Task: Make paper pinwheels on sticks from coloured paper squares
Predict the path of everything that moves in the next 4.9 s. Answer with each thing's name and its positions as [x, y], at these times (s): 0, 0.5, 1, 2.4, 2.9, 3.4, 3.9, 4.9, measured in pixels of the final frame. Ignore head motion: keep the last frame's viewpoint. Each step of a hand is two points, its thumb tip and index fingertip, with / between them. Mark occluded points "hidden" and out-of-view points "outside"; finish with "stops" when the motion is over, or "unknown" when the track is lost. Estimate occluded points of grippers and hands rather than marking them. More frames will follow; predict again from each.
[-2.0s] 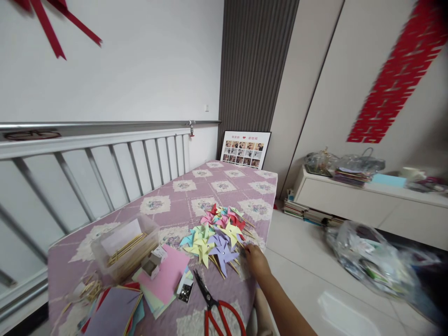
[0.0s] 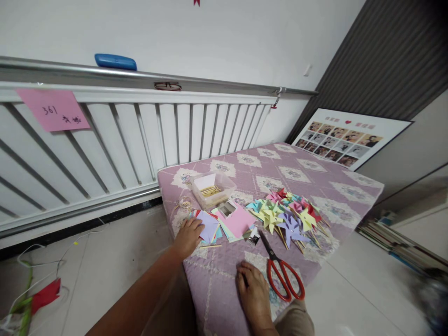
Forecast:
lavender paper square: [208, 226] [208, 225] [207, 221] [234, 276] [236, 280] [229, 275] [230, 287] [224, 276]
left hand: [200, 237]/[206, 228] [201, 234]/[204, 231] [202, 227]/[201, 230] [218, 285]/[228, 278] [215, 267]/[217, 261] [221, 272]/[219, 270] [223, 277]/[221, 276] [223, 278]/[220, 273]
right hand: [241, 273]/[237, 270] [240, 273]/[237, 270] [241, 274]/[237, 270] [243, 282]/[234, 281] [243, 286]/[241, 280] [242, 283]/[238, 282] [237, 288]/[234, 282] [284, 282]/[281, 271]

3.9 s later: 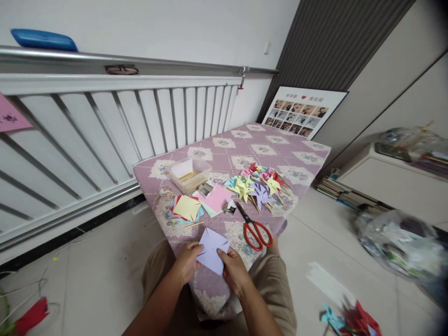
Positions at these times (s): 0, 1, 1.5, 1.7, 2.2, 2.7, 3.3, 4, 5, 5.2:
red-handled scissors: [249, 222] [253, 224] [256, 245] [253, 265] hidden hidden [222, 297] stops
lavender paper square: [213, 250] [209, 244] [207, 243] stops
right hand: [217, 248]/[216, 245] [256, 235]/[254, 228] [257, 255]/[258, 259] [260, 285]/[251, 281] unknown

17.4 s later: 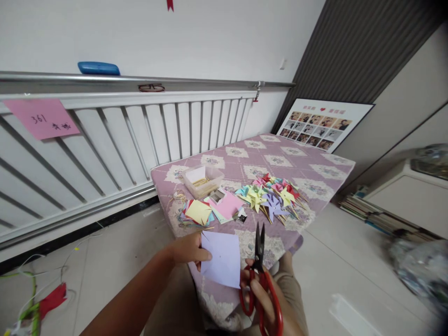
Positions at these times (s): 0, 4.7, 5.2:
red-handled scissors: [258, 267] [242, 243] [249, 249]
lavender paper square: [221, 259] [209, 240] [219, 252]
left hand: [210, 260]/[214, 260] [205, 244]/[202, 239] [211, 251]/[207, 243]
right hand: [248, 283]/[246, 266] [244, 254]/[242, 245] [238, 246]/[234, 247]

